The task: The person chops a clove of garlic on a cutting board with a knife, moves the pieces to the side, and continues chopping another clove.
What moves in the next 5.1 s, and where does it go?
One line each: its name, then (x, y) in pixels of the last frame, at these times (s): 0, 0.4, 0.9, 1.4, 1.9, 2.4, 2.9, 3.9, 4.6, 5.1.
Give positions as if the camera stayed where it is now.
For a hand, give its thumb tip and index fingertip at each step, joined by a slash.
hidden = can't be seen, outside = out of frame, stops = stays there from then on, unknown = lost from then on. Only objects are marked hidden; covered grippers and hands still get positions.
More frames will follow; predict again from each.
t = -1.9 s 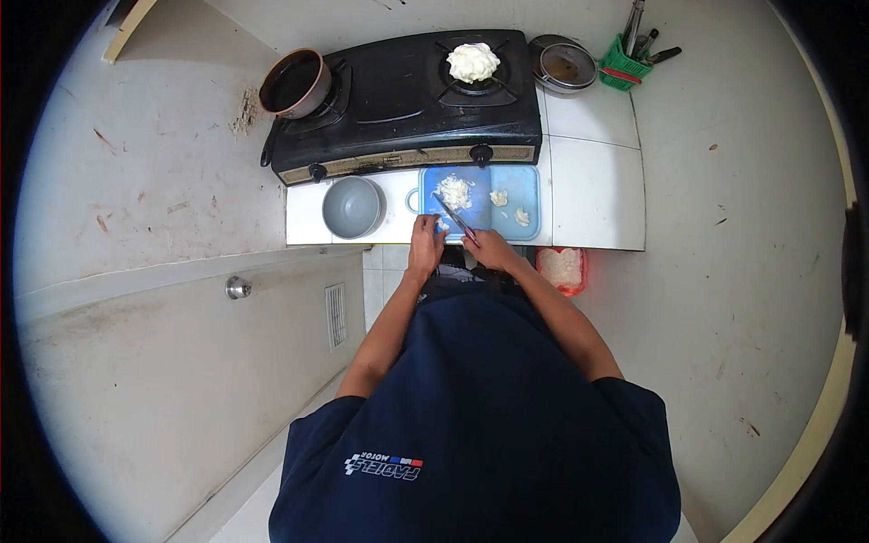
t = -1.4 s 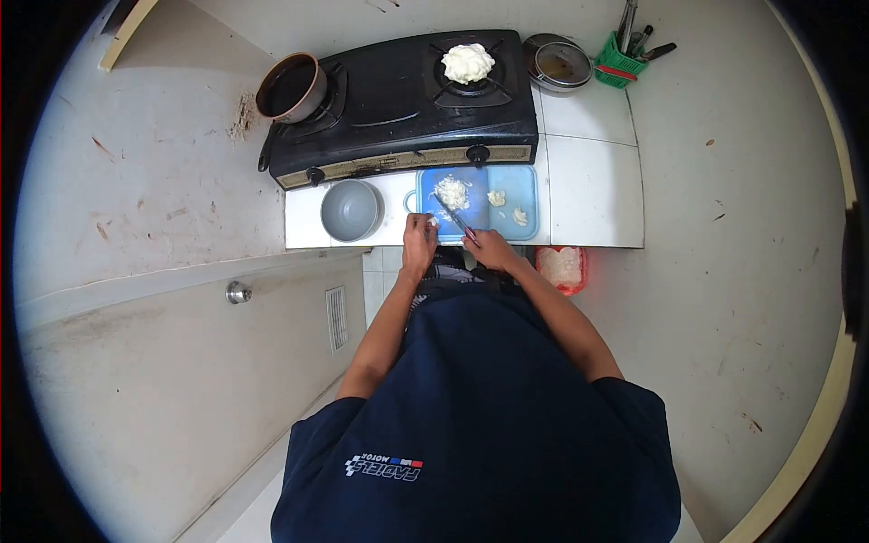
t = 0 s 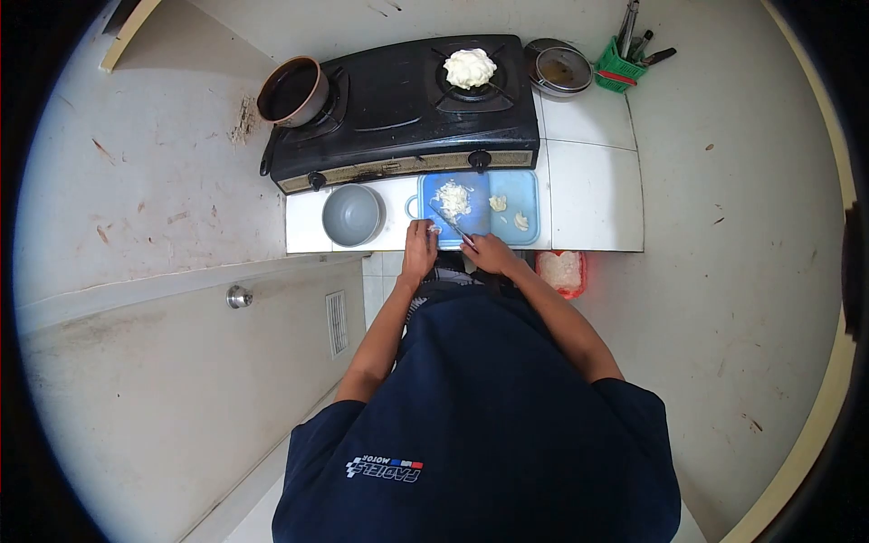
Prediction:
left hand: (435, 232)/(432, 223) (428, 227)/(429, 220) (434, 235)/(435, 229) (434, 230)/(434, 221) (434, 222)/(433, 214) (428, 226)/(431, 221) (427, 229)/(431, 223) (427, 221)/(430, 217) stops
right hand: (461, 247)/(473, 246) (461, 248)/(470, 248) (462, 253)/(472, 252) (466, 255)/(477, 256) (465, 245)/(476, 249) (453, 249)/(463, 256) (450, 249)/(459, 254) (442, 253)/(453, 256) stops

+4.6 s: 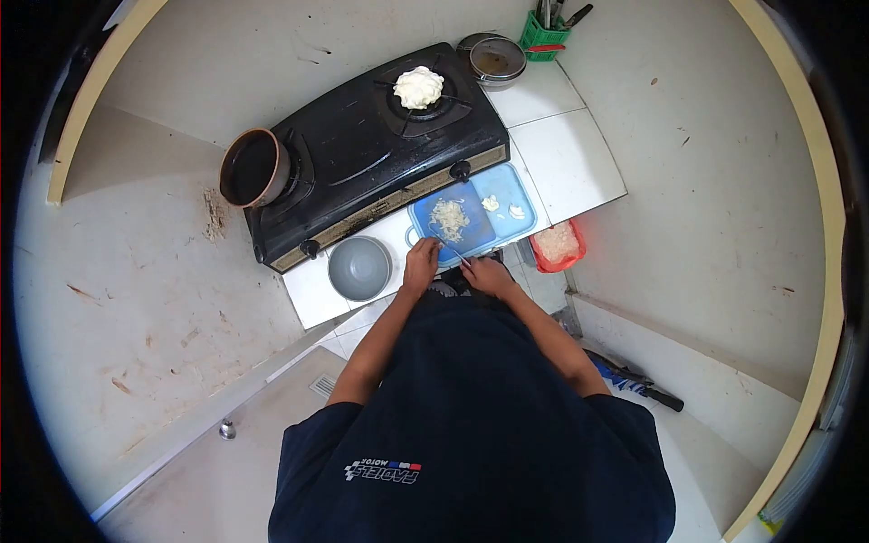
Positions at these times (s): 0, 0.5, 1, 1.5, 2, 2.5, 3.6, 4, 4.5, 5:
kitchen knife with red handle: (455, 252) (454, 254) (455, 253) (450, 252) (449, 252) (450, 248) (445, 247) stops
right hand: (461, 269)/(472, 269) (459, 270)/(469, 269) (463, 270)/(472, 268) (455, 270)/(465, 269) (457, 270)/(467, 269) (459, 268)/(468, 267) (454, 268)/(464, 267) (450, 266)/(458, 265) stops

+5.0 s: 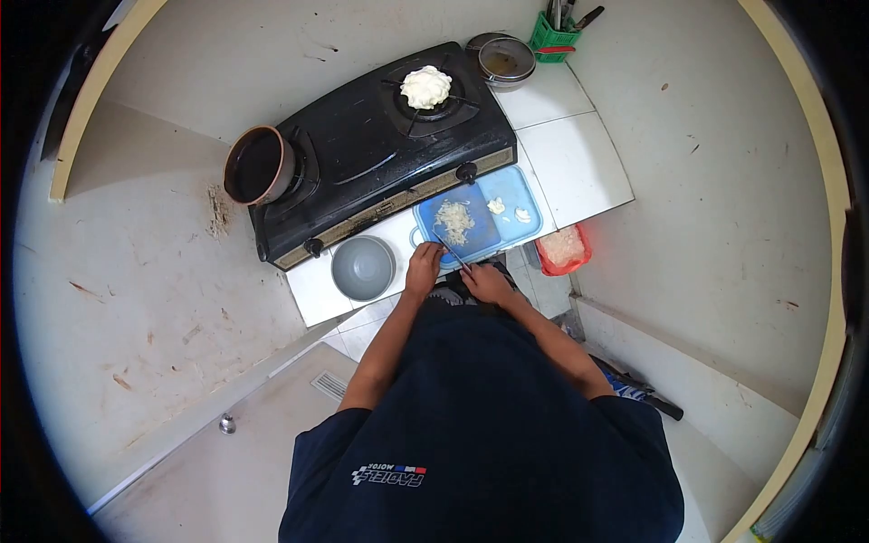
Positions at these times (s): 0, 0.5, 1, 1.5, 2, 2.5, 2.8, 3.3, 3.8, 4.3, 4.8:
kitchen knife with red handle: (455, 255) (452, 253) (450, 252) (449, 251) (449, 250) (448, 249) (444, 248) stops
peeled garlic clove: (444, 250) (443, 249) (442, 248) (440, 246) (439, 245) (437, 244) (434, 243) (431, 241) stops
left hand: (441, 252)/(441, 249) (440, 250)/(440, 247) (439, 249)/(438, 247) (439, 249)/(438, 244) (435, 247)/(435, 245) (435, 246)/(435, 243) (431, 244)/(431, 243) (429, 243)/(429, 240) (426, 242)/(428, 239) stops
right hand: (462, 275)/(468, 274) (457, 270)/(466, 269) (451, 266)/(462, 266) (450, 266)/(461, 267) (454, 268)/(463, 269) (452, 267)/(460, 265) (445, 263)/(455, 263) (450, 266)/(459, 264) (446, 267)/(457, 266) (449, 263)/(458, 262) (441, 260)/(453, 260)

